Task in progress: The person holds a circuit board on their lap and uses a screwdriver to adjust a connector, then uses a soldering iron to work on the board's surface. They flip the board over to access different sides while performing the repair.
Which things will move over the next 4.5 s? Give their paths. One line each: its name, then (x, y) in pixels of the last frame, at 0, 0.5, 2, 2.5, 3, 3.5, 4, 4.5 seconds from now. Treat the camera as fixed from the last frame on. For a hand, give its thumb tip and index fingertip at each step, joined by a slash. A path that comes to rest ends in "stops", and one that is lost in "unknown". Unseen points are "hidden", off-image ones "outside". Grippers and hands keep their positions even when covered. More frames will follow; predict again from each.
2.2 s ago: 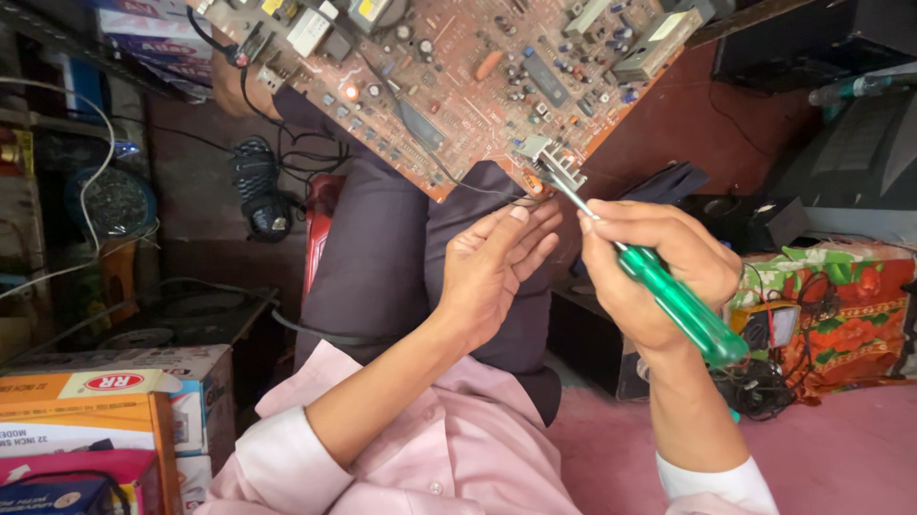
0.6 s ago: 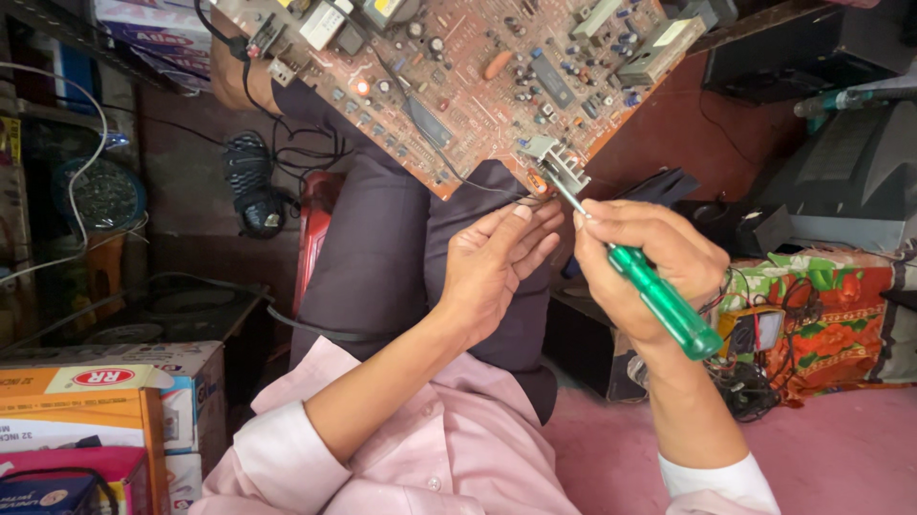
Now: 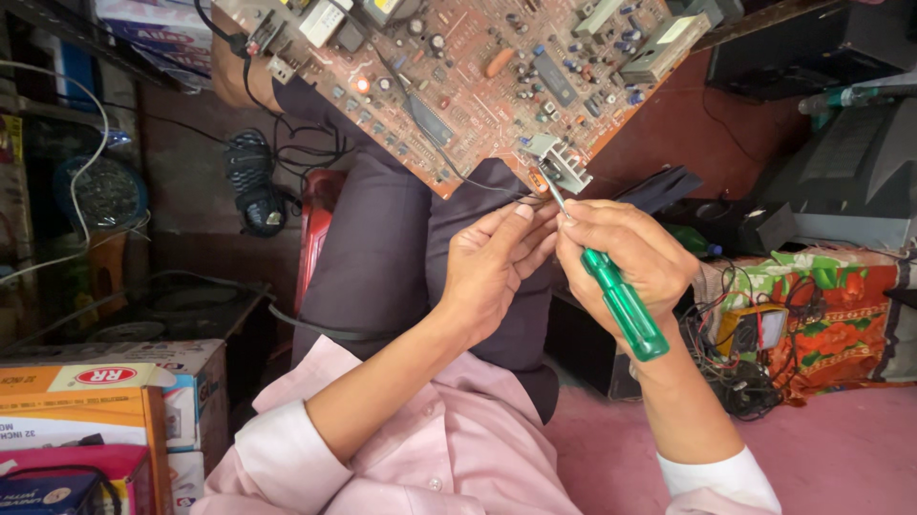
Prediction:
green-handled screwdriver: (602, 269) (596, 268) (626, 269) (614, 266) (609, 268) (602, 266) (625, 270) (618, 270)
right hand: (563, 222)/(573, 219) (561, 222)/(571, 219) (581, 218)/(595, 217) (574, 217)/(587, 216) (566, 217)/(580, 219) (565, 217)/(578, 216) (579, 220)/(595, 222) (572, 221)/(588, 223)

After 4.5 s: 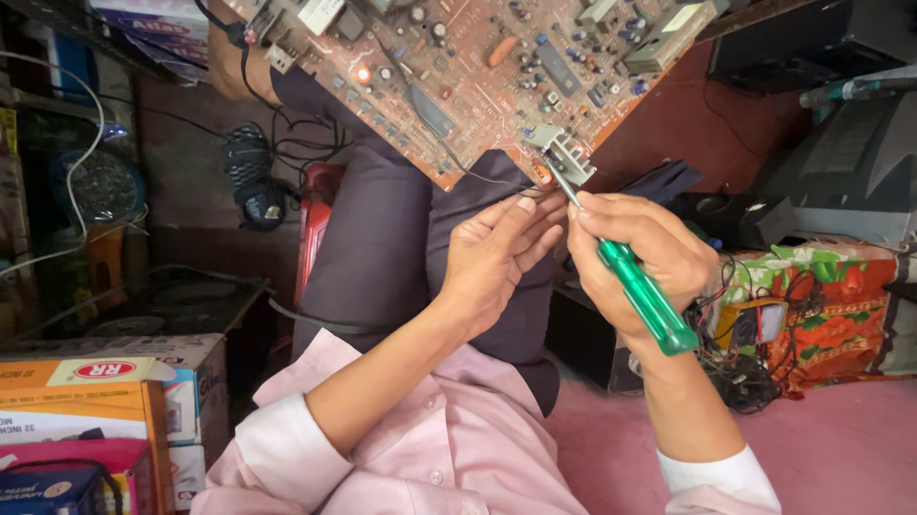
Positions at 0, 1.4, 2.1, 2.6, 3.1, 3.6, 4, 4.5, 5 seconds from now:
large circuit board: (468, 51) (468, 48) (466, 42) (471, 33) (476, 23) outside (477, 17) (514, 44) (488, 10)
green-handled screwdriver: (620, 260) (589, 250) (707, 230) (696, 233) (691, 195) (708, 102) (714, 90) (778, 153) (870, 139)
left hand: (525, 203)/(549, 189) (526, 202)/(549, 192) (516, 224)/(515, 197) (546, 171)/(562, 156) (549, 178)/(563, 158) (542, 177)/(571, 141) (571, 246)/(563, 188) (597, 236)/(546, 212) (285, 196)/(220, 133)
right hand: (574, 212)/(590, 214) (557, 206)/(568, 201) (659, 196)/(664, 189) (653, 200)/(656, 191) (667, 161)/(667, 142) (729, 40)/(698, 12) (727, 27)/(688, 34) (789, 102)/(749, 77) (900, 82)/outside

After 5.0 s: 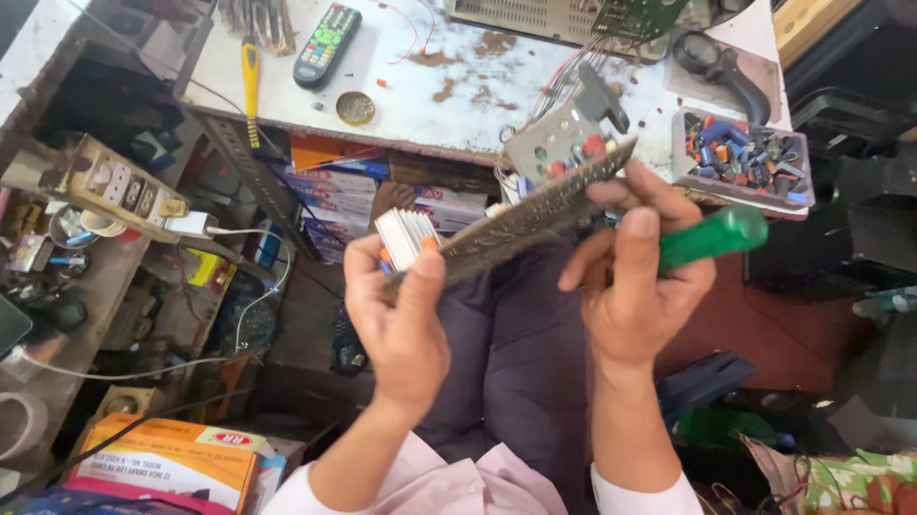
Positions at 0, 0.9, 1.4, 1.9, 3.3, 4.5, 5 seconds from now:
large circuit board: (509, 207) (521, 226) (528, 190) (512, 133) (551, 108) (538, 109) (538, 109)
green-handled screwdriver: (666, 252) (708, 291) (686, 232) (666, 154) hidden hidden hidden
yellow soldering iron: (249, 64) (249, 64) (249, 64) (249, 64) hidden (242, 116) (449, 165)
left hand: (425, 256)/(403, 240) (347, 202)/(391, 177) (404, 192)/(433, 169) (400, 167)/(432, 145) (421, 165)/(456, 165) (244, 95)/(229, 108) (430, 242)/(416, 234)
right hand: (656, 227)/(642, 194) (669, 279)/(666, 266) (658, 220)/(665, 217) (645, 149)/(649, 147) (678, 81)/(667, 74) (501, 189)/(494, 187) (429, 183)/(444, 166)

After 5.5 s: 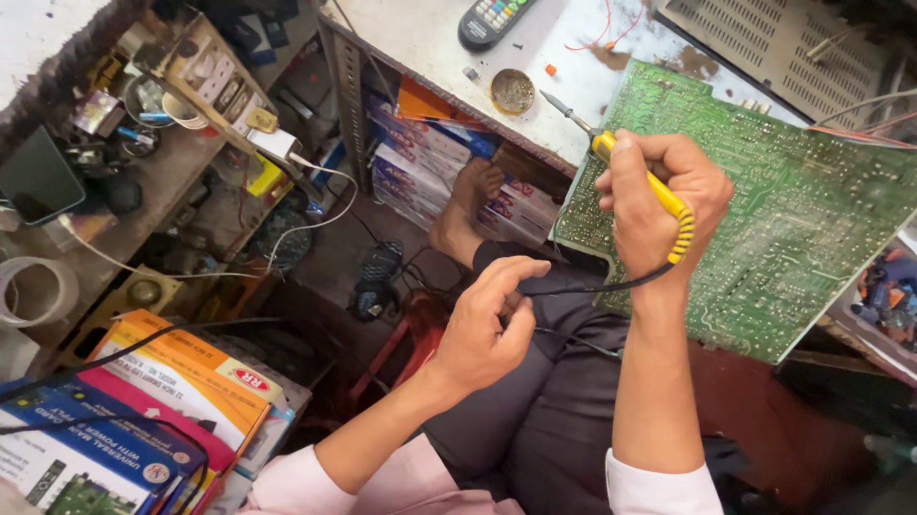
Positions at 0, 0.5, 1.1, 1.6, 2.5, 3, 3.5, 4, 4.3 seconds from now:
large circuit board: (745, 207) (745, 207) (745, 207) (745, 207) (745, 207) (732, 226) (731, 219) stops
yellow soldering iron: (616, 152) (586, 138) (585, 138) (612, 142) (713, 404) (698, 369) (690, 356) (684, 351) (668, 337)
left hand: (524, 304)/(542, 268) (514, 296)/(532, 271) (506, 313)/(527, 290) (522, 346)/(546, 329) (572, 298)/(552, 262) (558, 226)/(584, 240) (546, 203)/(578, 214) stops
right hand: (625, 133)/(615, 151) (586, 127)/(585, 126) (584, 123)/(582, 121) (634, 134)/(623, 131) (743, 415)/(720, 417) (728, 381)/(699, 359) (722, 367)/(692, 344) (716, 362)/(688, 339) (701, 351)/(683, 325)

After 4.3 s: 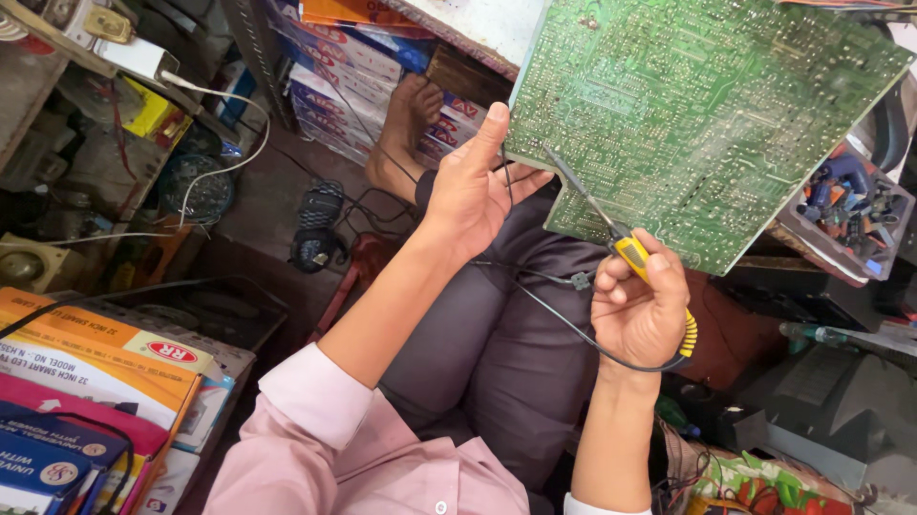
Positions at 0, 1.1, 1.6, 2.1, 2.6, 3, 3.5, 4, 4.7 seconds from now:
right hand: (662, 261)/(643, 236) (662, 259)/(643, 238) (658, 257)/(639, 236) (660, 257)/(639, 235) (660, 252)/(638, 230) (655, 263)/(635, 240) (647, 265)/(625, 241) (655, 269)/(634, 245) (658, 266)/(637, 241)

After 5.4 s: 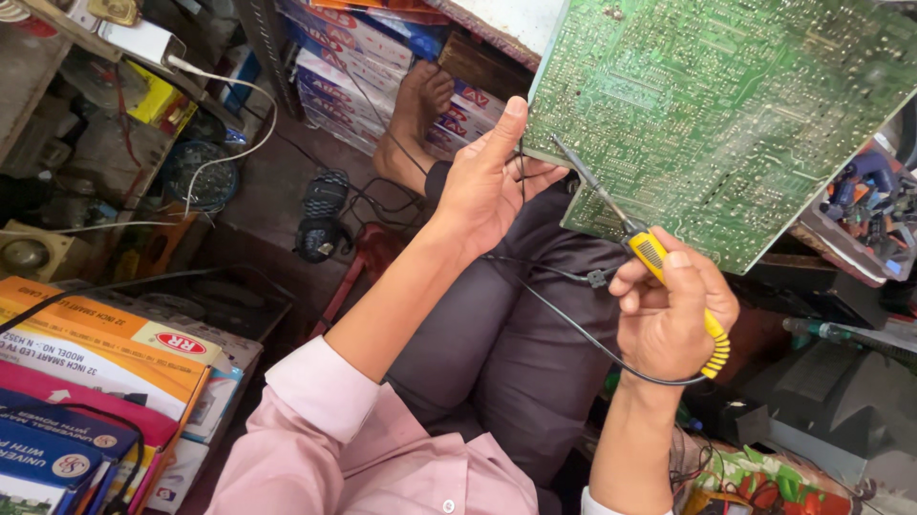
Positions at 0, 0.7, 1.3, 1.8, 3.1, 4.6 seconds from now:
yellow soldering iron: (646, 249) (695, 206) (704, 191) (719, 161) (720, 154) (652, 245)
right hand: (681, 258)/(659, 236) (739, 201)/(706, 191) (749, 185)/(714, 178) (763, 155)/(727, 153) (767, 145)/(727, 146) (685, 249)/(663, 230)

